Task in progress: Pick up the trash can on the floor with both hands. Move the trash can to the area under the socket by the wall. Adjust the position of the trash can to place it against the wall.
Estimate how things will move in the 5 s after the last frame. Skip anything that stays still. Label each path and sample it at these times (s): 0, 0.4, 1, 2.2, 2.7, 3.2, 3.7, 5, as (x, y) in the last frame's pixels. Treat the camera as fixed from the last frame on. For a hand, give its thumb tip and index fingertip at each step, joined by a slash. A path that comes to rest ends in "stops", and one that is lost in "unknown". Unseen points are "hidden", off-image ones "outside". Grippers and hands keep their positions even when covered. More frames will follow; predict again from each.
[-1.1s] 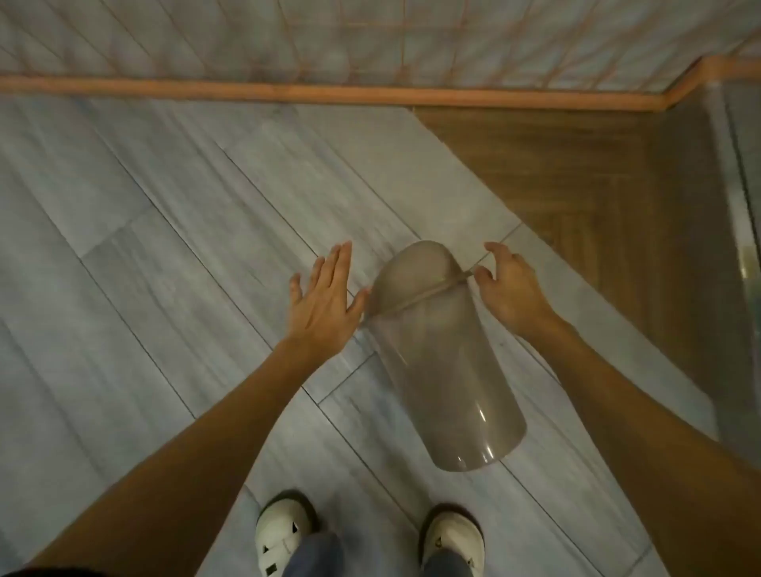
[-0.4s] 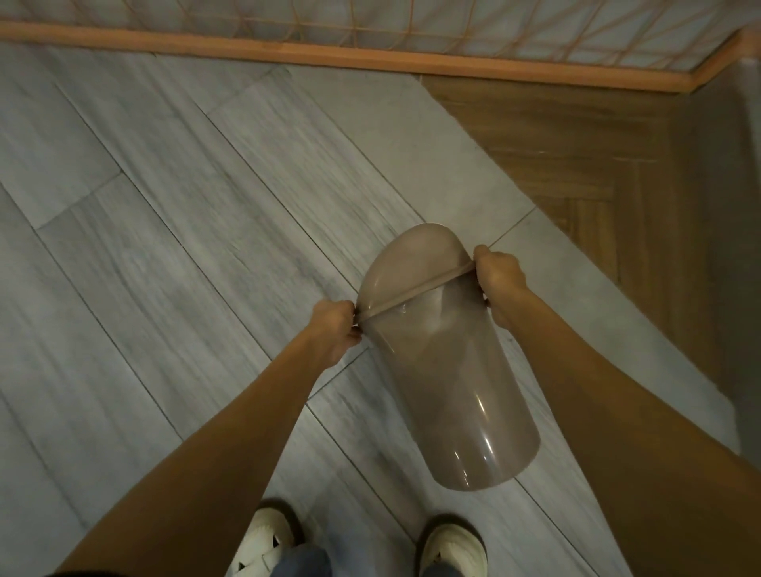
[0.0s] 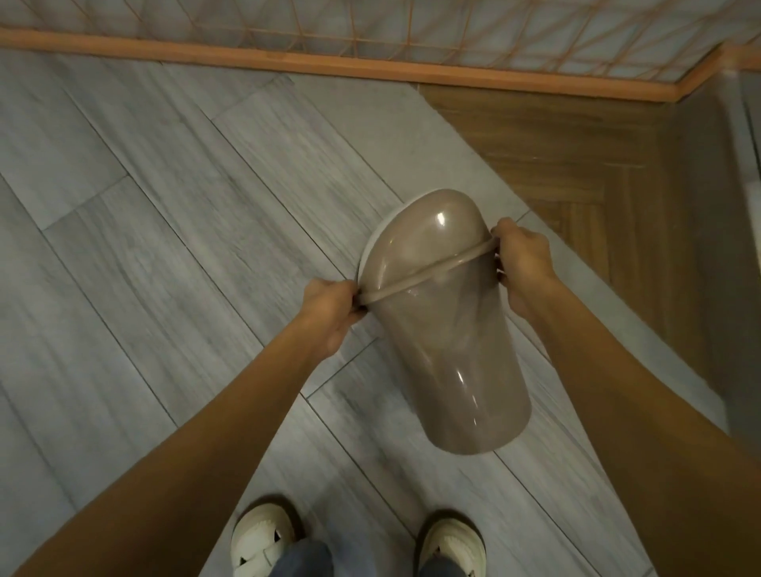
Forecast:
taupe trash can with white swing lid: (444, 319) (448, 283) (485, 208) (475, 180) (470, 202) (462, 203) (449, 158) (427, 45)
left hand: (357, 294)/(366, 295) (361, 274)/(367, 285) (415, 208)/(412, 211) (449, 219)/(452, 242) (414, 226)/(397, 86) (429, 234)/(392, 127) (416, 186)/(402, 82) (408, 47)/outside
right hand: (495, 229)/(487, 243) (534, 213)/(515, 215) (583, 152)/(565, 151) (565, 135)/(545, 131) (472, 250)/(575, 166) (475, 245)/(535, 131) (459, 197)/(511, 90) (468, 74)/outside

